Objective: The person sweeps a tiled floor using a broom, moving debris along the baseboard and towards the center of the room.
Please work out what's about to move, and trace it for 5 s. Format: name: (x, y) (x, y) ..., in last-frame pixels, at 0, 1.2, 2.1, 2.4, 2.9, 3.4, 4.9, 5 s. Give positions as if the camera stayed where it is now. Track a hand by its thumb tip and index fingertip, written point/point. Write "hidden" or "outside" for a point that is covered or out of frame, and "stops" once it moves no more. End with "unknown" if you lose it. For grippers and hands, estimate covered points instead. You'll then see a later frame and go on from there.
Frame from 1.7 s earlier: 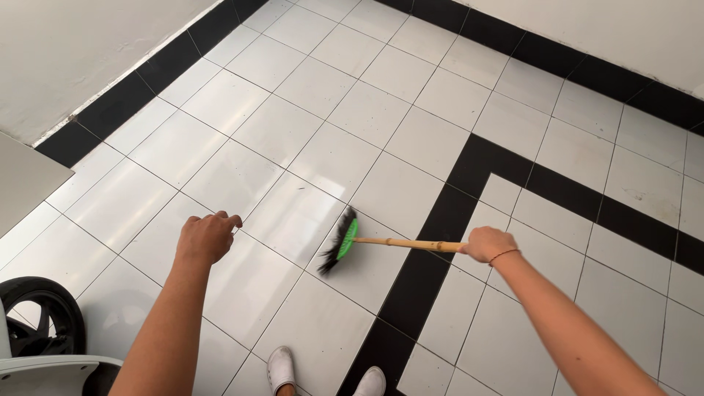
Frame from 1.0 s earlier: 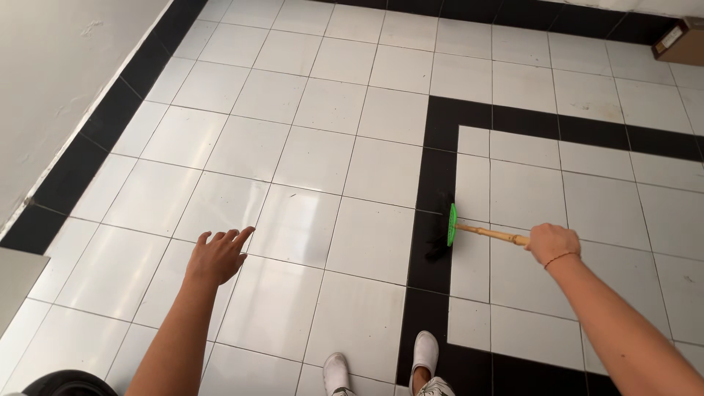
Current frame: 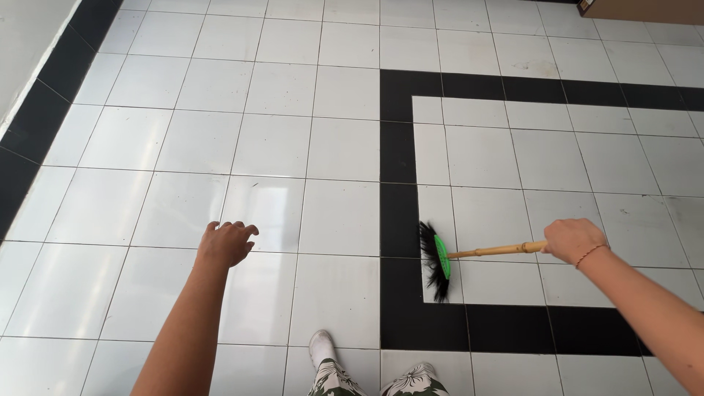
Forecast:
broom with bamboo handle and green head: (488, 251) (488, 230) (519, 218) (492, 261) (548, 238) (558, 317) outside outside
left hand: (250, 243)/(252, 235) (351, 214)/(352, 206) (388, 251)/(386, 235) (394, 303)/(393, 281) (421, 365)/(417, 341) (472, 373)/(464, 350) (583, 319)/(580, 305) (594, 310)/(592, 293)
right hand: (541, 254)/(559, 249) (561, 227)/(575, 225) (587, 202)/(599, 204) (553, 246)/(562, 241) (604, 219)/(615, 217) (608, 290)/(610, 279) outside outside

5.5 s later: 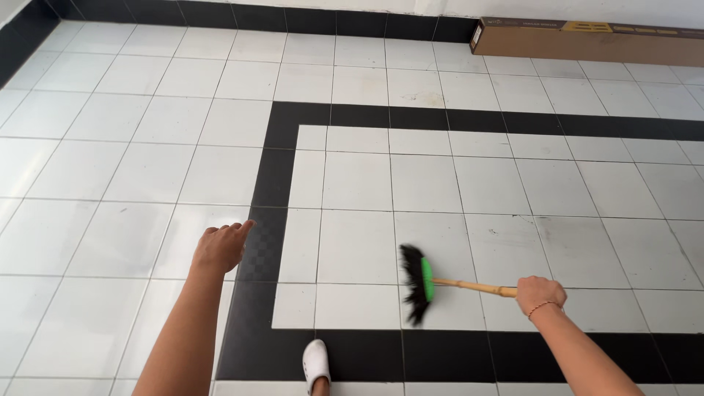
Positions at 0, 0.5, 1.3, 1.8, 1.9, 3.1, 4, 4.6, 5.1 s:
broom with bamboo handle and green head: (465, 285) (395, 224) (486, 170) (364, 148) (387, 149) (431, 75) (444, 41) (414, 28) (483, 15)
left hand: (239, 244)/(250, 221) (242, 176)/(256, 171) (272, 132)/(281, 125) (253, 86)/(266, 87) (235, 74)/(248, 76) (279, 16)/(287, 18) outside outside outside
right hand: (529, 294)/(530, 298) (463, 236)/(475, 243) (525, 170)/(530, 175) (410, 158)/(421, 159) (428, 152)/(434, 154) (455, 71)/(456, 75) (467, 39)/(465, 44) (435, 37)/(439, 41) (503, 13)/(503, 15)

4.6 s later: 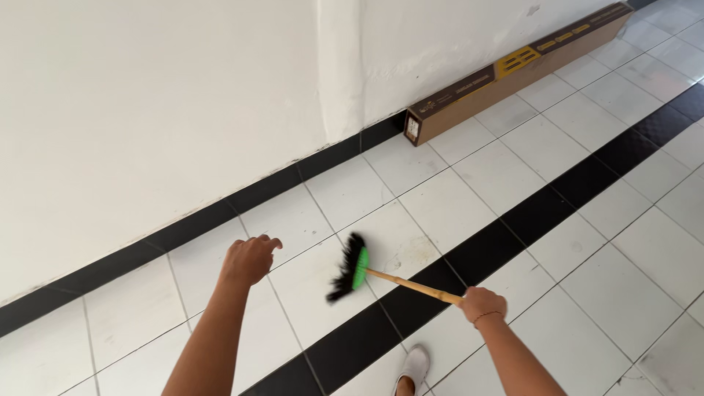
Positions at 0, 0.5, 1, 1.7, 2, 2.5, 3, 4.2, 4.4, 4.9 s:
broom with bamboo handle and green head: (403, 282) (492, 217) (383, 173) (419, 124) (398, 119) (423, 126) (492, 131) (449, 215) (445, 247) (533, 238)
left hand: (268, 254)/(276, 248) (297, 188)/(305, 185) (289, 105)/(296, 108) (281, 85)/(287, 89) (313, 90)/(320, 89) (341, 91)/(347, 91) (335, 117)/(338, 117) (337, 245)/(340, 242) (346, 265)/(350, 259) (377, 388)/(376, 374)
right hand: (457, 303)/(472, 314) (533, 220)/(539, 229) (426, 191)/(432, 196) (464, 133)/(477, 144) (435, 135)/(437, 140) (460, 132)/(455, 137) (539, 133)/(537, 136) (519, 205)/(524, 205) (507, 240)/(520, 237) (582, 223)/(600, 219)

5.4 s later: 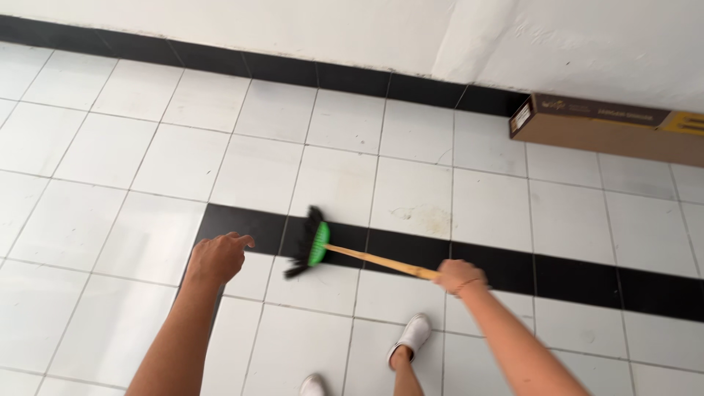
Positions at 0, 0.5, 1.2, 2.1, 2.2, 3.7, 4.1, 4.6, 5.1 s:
broom with bamboo handle and green head: (370, 259) (489, 298) (415, 361) outside outside outside outside outside outside
left hand: (234, 248)/(250, 244) (200, 293)/(211, 287) (169, 369)/(187, 356) outside outside outside outside outside outside
right hand: (434, 278)/(442, 278) (560, 310)/(563, 318) (500, 391)/(515, 392) outside outside outside outside outside outside

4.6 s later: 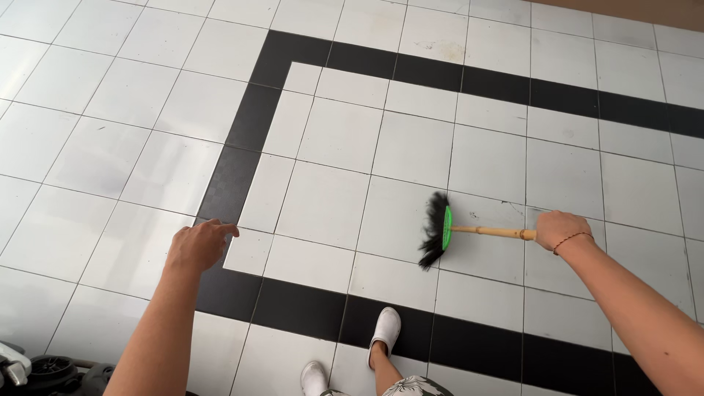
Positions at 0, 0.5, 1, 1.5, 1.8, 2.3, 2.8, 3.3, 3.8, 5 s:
broom with bamboo handle and green head: (484, 231) (345, 285) (442, 304) (418, 343) (505, 342) (494, 327) (522, 270) (378, 280) (493, 229) (548, 236)
left hand: (221, 239)/(234, 236) (174, 272)/(191, 269) (174, 287)/(197, 284) (263, 299)/(281, 294) (287, 313)/(304, 306) (318, 326)/(332, 316) (280, 347)/(291, 335) (244, 306)/(260, 294) (255, 282)/(268, 274) (316, 195)/(327, 196)
right hand: (550, 236)/(551, 241) (415, 318)/(425, 317) (506, 324)/(515, 331) (501, 369)/(509, 366) (594, 360)/(600, 352) (589, 342)/(597, 341) (582, 282)/(582, 282) (453, 291)/(460, 288) (561, 240)/(559, 244) (658, 256)/(665, 256)

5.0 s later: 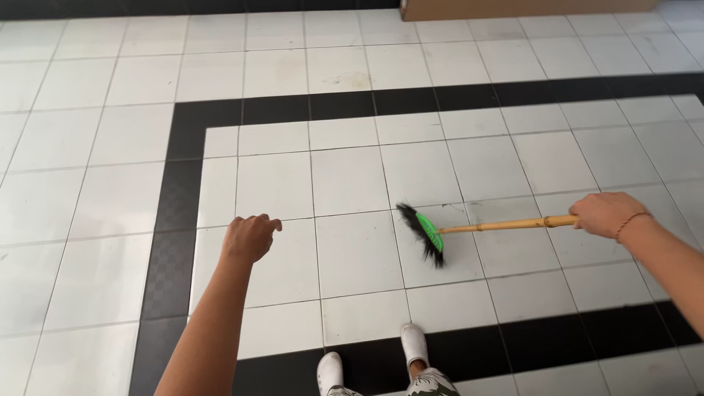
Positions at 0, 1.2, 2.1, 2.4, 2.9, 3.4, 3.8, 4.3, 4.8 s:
broom with bamboo handle and green head: (488, 227) (528, 366) (522, 334) (529, 286) (465, 219) (530, 189) (453, 162) (435, 157) (416, 104)
left hand: (263, 232)/(276, 230) (348, 250)/(361, 250) (356, 252)/(367, 251) (334, 231)/(345, 231) (330, 213)/(339, 213) (328, 223)/(335, 220) (321, 220)/(324, 213) (276, 184)/(283, 182) (293, 117)/(299, 116)
right hand: (577, 227)/(583, 226) (646, 387)/(645, 381) (622, 355)/(630, 353) (608, 311)/(606, 315) (545, 235)/(547, 235) (586, 191)/(583, 194) (516, 152)/(521, 153) (489, 153)/(489, 155) (470, 101)/(475, 103)

